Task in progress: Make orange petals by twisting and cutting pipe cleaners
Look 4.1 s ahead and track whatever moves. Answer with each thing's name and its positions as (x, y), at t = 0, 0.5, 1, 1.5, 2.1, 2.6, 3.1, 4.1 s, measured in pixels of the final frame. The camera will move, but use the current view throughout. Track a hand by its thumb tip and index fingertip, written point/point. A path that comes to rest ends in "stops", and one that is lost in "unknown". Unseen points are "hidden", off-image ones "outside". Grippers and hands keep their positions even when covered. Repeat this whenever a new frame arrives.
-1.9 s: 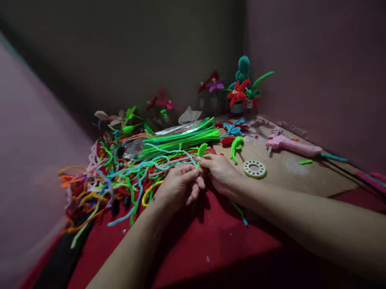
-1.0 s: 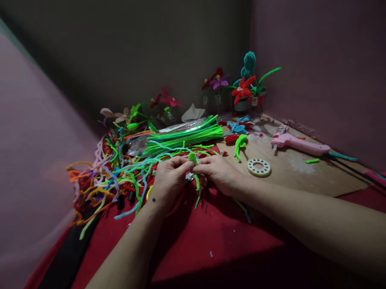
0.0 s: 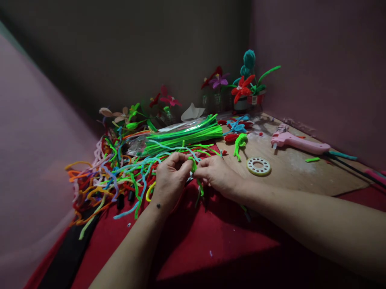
green pipe cleaner leaf: (194, 167) (194, 167) (193, 169) (192, 169) (192, 168) (191, 170) (191, 170) (195, 158)
left hand: (191, 164)/(191, 165) (192, 161)/(190, 162) (193, 159)/(191, 164) (194, 162)/(191, 166) (191, 160)/(189, 163) (193, 162)/(193, 164) (190, 160)/(190, 165) (198, 165)/(195, 174)
right hand: (197, 177)/(202, 181) (196, 177)/(202, 180) (195, 178)/(201, 181) (193, 177)/(201, 180) (193, 178)/(202, 181) (192, 179)/(201, 182) (192, 178)/(201, 181) (196, 161)/(199, 161)

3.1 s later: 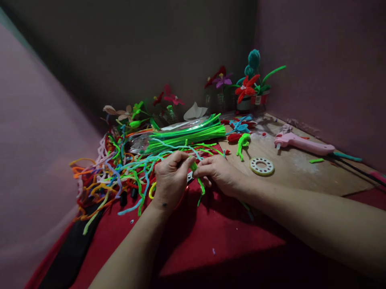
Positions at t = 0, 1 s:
green pipe cleaner leaf: (195, 168) (199, 156)
left hand: (193, 158)/(194, 163) (202, 163)/(198, 172)
right hand: (196, 176)/(204, 179) (200, 159)/(203, 159)

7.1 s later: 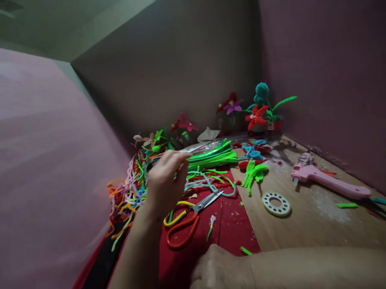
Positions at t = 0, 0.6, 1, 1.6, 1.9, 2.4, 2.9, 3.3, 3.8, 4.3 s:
left hand: (187, 164)/(190, 158) (181, 175)/(183, 175) (172, 178)/(174, 180) (173, 187)/(179, 184) (165, 182)/(172, 178) (178, 183)/(183, 175) (180, 190)/(188, 181) (204, 199)/(208, 189) (204, 194)/(209, 190) (190, 190)/(187, 196)
right hand: outside outside outside (188, 259)/(205, 259) (193, 220)/(210, 226) (194, 236)/(209, 243) (199, 244)/(210, 254) (200, 191)/(203, 189) (200, 195)/(207, 195) (194, 202)/(202, 209)

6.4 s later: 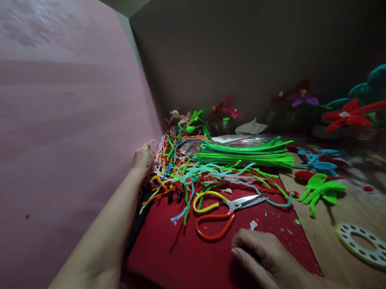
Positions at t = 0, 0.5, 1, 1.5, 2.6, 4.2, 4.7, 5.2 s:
orange pipe cleaner: hidden hidden hidden hidden (162, 116) (251, 228) (252, 234) (246, 222)
orange pipe cleaner: hidden hidden hidden hidden hidden hidden (160, 126) (241, 184)
left hand: (153, 152)/(153, 149) (162, 154)/(163, 153) (160, 170)/(165, 166) (159, 164)/(162, 162) (158, 135)/(154, 126) unknown
right hand: (235, 249)/(243, 267) (234, 251)/(244, 270) (235, 253)/(245, 271) (236, 252)/(243, 269) (236, 246)/(242, 262) (233, 192)/(231, 199) (236, 190)/(230, 196) (240, 181)/(237, 182)

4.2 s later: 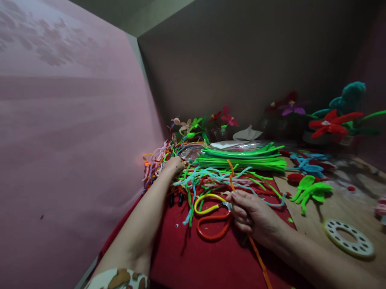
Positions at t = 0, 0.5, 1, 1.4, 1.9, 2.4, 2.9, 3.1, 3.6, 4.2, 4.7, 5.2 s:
orange pipe cleaner: (247, 225) (248, 230) (244, 219) (279, 203) (257, 214) (257, 216) (252, 215) (250, 213) (251, 215) (252, 217) (248, 226) (266, 186)
orange pipe cleaner: hidden (164, 133) (238, 185) (266, 189) (253, 221) (254, 222) (249, 223) (247, 221) (247, 222) (249, 223) (244, 230) (256, 192)
yellow-orange pipe cleaner: hidden hidden hidden hidden (151, 190) (147, 183) (142, 165) (165, 156) (190, 147) (184, 161) (231, 183) (252, 195)
right hand: (231, 193)/(229, 200) (234, 191)/(229, 197) (237, 182)/(234, 184) (270, 157)/(273, 161) (250, 175)/(248, 180) (250, 179)/(249, 182) (248, 180)/(248, 182) (248, 179)/(248, 181) (249, 180)/(248, 181) (247, 183)/(245, 182) (241, 186)/(237, 186) (253, 173)/(258, 176)

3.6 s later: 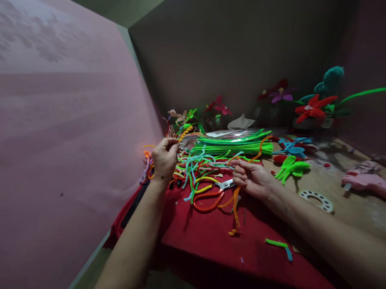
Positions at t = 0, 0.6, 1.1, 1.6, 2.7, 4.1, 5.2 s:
orange pipe cleaner: (237, 189) (238, 191) (232, 196) (249, 165) (244, 178) (249, 185) (256, 187)
orange pipe cleaner: (234, 195) (236, 196) (229, 199) (241, 170) (244, 185) (249, 193) (259, 203)
yellow-orange pipe cleaner: (183, 134) (180, 148) (219, 163) (237, 172) (243, 182) (248, 193) (252, 202)
left hand: (180, 145)/(179, 143) (176, 152)/(174, 151) (211, 165)/(209, 158) (238, 185)/(236, 187) (248, 201)/(247, 211) (259, 216)/(265, 229) (265, 233)/(263, 249)
right hand: (236, 162)/(236, 162) (235, 164)/(233, 163) (228, 165)/(225, 166) (240, 155)/(244, 157) (236, 159)/(236, 160) (242, 156)/(241, 157) (248, 151)/(245, 150)

